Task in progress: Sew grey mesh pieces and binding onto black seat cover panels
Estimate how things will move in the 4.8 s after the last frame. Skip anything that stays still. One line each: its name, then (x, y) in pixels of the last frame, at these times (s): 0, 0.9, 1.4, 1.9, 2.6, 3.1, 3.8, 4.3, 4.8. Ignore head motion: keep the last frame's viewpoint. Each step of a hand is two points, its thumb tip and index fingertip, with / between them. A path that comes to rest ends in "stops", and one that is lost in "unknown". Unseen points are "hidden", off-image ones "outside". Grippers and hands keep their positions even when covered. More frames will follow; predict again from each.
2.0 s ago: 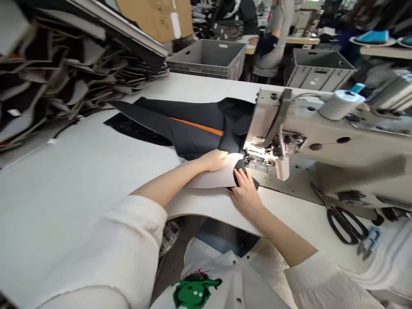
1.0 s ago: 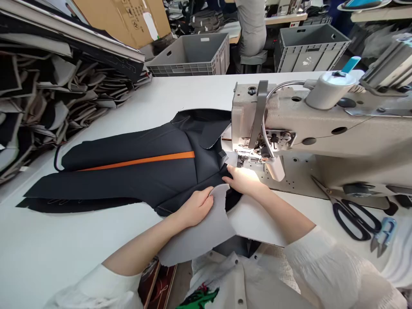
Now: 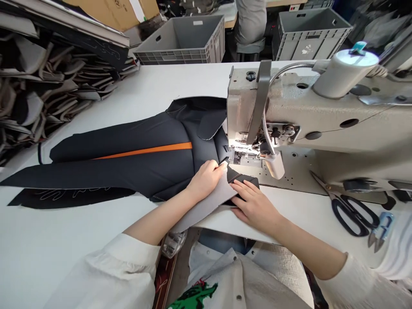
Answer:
black seat cover panel with orange stripe: (149, 154) (127, 169) (117, 171) (141, 169) (159, 154) (161, 152) stops
grey mesh piece: (207, 203) (205, 221) (202, 214) (210, 215) (219, 193) (221, 195) (222, 195) (222, 193) (223, 191)
left hand: (221, 172)/(225, 165) (216, 192)/(217, 187) (215, 181)/(218, 175) (222, 183)/(220, 179) (231, 167)/(234, 167) (228, 167)/(236, 165) (232, 166)/(239, 168) (232, 165)/(239, 167) (233, 164)/(238, 164)
right hand: (233, 208)/(230, 201) (222, 178)/(225, 181) (220, 168)/(220, 169) (237, 210)/(231, 196) (259, 184)/(249, 187) (261, 184)/(247, 181) (268, 183)/(249, 179) (268, 181)/(249, 178) (265, 179)/(249, 176)

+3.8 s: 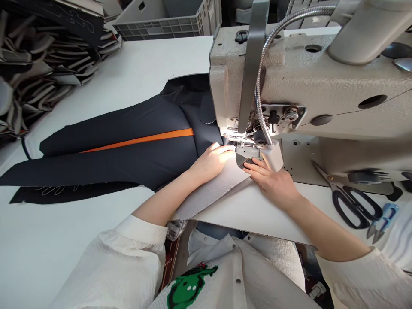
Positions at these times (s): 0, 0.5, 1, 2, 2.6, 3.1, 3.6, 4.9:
black seat cover panel with orange stripe: (145, 142) (145, 142) (145, 142) (144, 143) (147, 141) (148, 140) (157, 133) (172, 115)
grey mesh piece: (216, 187) (216, 186) (217, 183) (217, 186) (217, 184) (216, 185) (211, 208) (198, 158)
left hand: (226, 157)/(234, 159) (226, 156)/(234, 157) (227, 154)/(233, 154) (227, 154)/(231, 155) (229, 153)/(231, 154) (230, 153)/(231, 152) (255, 181)/(239, 158) (227, 164)/(236, 163)
right hand: (265, 174)/(244, 170) (264, 173)/(245, 169) (261, 170)/(245, 167) (256, 173)/(246, 168) (253, 173)/(244, 166) (248, 181)/(244, 187) (233, 205)/(231, 205) (166, 173)/(170, 160)

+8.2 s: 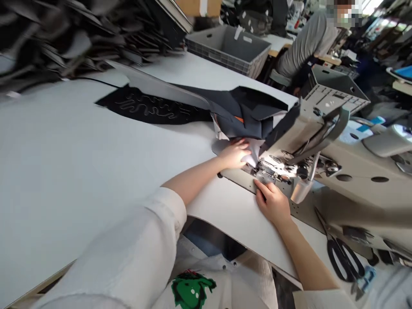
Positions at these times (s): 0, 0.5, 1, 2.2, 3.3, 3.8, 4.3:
black seat cover panel with orange stripe: (229, 112) (219, 113) (181, 131) (210, 113) (226, 108) (220, 113) (220, 113)
grey mesh piece: (235, 148) (232, 158) (182, 217) (211, 166) (212, 165) (207, 172) (207, 172)
white striped binding strip: hidden hidden hidden hidden outside outside (247, 250)
left hand: (245, 162)/(251, 154) (238, 168)/(236, 170) (182, 211)/(182, 214) (201, 162)/(208, 141) (233, 195)/(248, 194) outside/(260, 303) (249, 206)/(250, 203)
right hand: (259, 190)/(255, 181) (246, 198)/(253, 181) (214, 202)/(199, 189) (232, 172)/(223, 155) outside (288, 307)/(280, 308) outside/(239, 307)

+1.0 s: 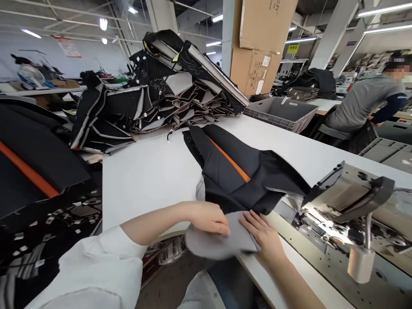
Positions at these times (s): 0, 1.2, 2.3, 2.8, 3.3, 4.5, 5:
black seat cover panel with orange stripe: (235, 167) (257, 157) (272, 156) (267, 159) (267, 159) (273, 168) (271, 166)
grey mesh piece: (222, 239) (251, 201) (254, 199) (250, 204) (250, 204) (266, 227) (266, 226)
white striped binding strip: hidden hidden outside outside outside (275, 275) (269, 270)
left hand: (228, 228)/(225, 233) (248, 193)/(255, 179) (272, 236)/(289, 241) outside (289, 257)/(291, 257) (275, 227)/(280, 219) (276, 225)/(281, 220)
right hand: (250, 238)/(239, 219) (271, 214)/(264, 194) outside outside outside (280, 246)/(284, 218) (281, 245)/(285, 226)

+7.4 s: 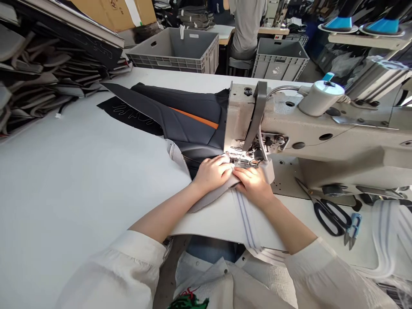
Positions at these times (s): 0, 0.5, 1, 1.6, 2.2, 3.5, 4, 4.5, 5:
black seat cover panel with orange stripe: (187, 122) (190, 124) (191, 118) (191, 119) (194, 113) (192, 110) (177, 126) (179, 122) (170, 130)
grey mesh piece: (214, 191) (206, 176) (205, 165) (204, 163) (206, 153) (205, 154) (179, 178) (172, 179) (177, 184)
white striped binding strip: (247, 219) (248, 223) (245, 219) (242, 219) (243, 219) (248, 235) (255, 232) (258, 226) (235, 250)
large black-handled scissors: (325, 212) (325, 212) (325, 212) (325, 212) (325, 212) (325, 212) (325, 212) (324, 208) (250, 205)
left hand: (232, 173)/(233, 168) (220, 188)/(230, 182) (217, 173)/(230, 175) (216, 172)/(232, 177) (217, 161)/(230, 166) (216, 163)/(229, 164) (204, 196)/(200, 196) (216, 178)/(211, 180) (209, 177)/(209, 178)
right hand: (239, 182)/(233, 172) (238, 187)/(233, 174) (235, 179)/(235, 166) (237, 176)/(235, 174) (233, 177)/(231, 168) (236, 181)/(230, 176) (235, 184)/(229, 179) (332, 219)/(324, 200) (257, 208)/(248, 189)

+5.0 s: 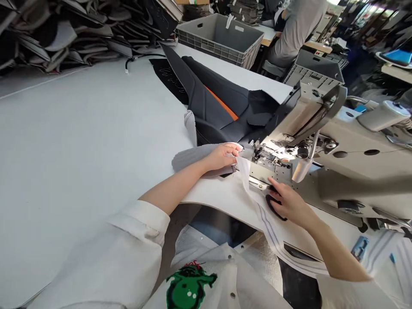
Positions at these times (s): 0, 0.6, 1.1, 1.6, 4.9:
black seat cover panel with orange stripe: (219, 107) (215, 104) (215, 106) (172, 145) hidden
grey mesh piece: (203, 159) (204, 161) (206, 157) (213, 178) hidden
white striped binding strip: (265, 219) (254, 206) (297, 262) (297, 262) hidden
large black-handled scissors: (269, 194) (255, 183) (344, 223) hidden hidden
left hand: (239, 160)/(238, 161) (240, 156)/(238, 158) (198, 123)/(198, 121) (208, 201)/(200, 210) (148, 162)/(156, 152)
right hand: (273, 200)/(268, 181) (260, 183)/(254, 177) (266, 198)/(264, 180) (230, 188)/(226, 165) unknown

